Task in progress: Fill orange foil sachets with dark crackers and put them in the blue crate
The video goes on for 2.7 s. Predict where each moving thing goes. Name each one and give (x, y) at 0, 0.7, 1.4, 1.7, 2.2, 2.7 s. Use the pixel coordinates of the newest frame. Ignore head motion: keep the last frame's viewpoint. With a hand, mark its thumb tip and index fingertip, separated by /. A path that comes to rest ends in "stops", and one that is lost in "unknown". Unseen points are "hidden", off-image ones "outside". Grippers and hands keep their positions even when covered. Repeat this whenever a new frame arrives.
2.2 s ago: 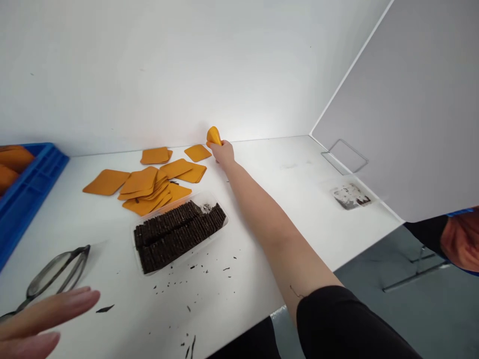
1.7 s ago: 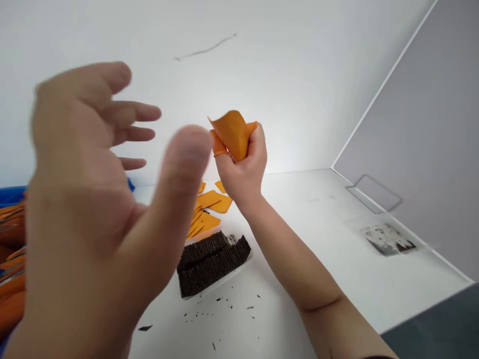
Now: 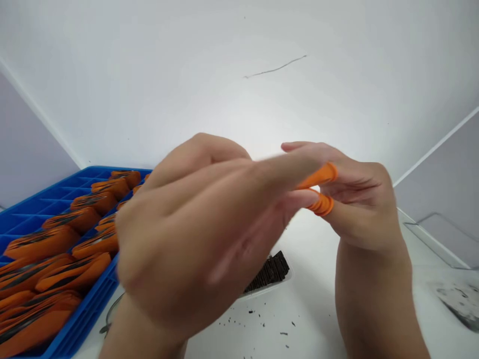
orange foil sachet: (303, 183) (272, 176) (293, 203) (305, 204) (292, 199) (272, 211)
left hand: (292, 190)/(302, 154) (260, 171)/(275, 169) (294, 226)/(330, 136) (321, 210)/(347, 174) (314, 209)/(339, 159) (274, 220)/(306, 187)
right hand: (296, 190)/(296, 190) (285, 188)/(282, 174) (265, 219)/(325, 230) (281, 216)/(348, 229) (249, 219)/(273, 192) (251, 241)/(288, 227)

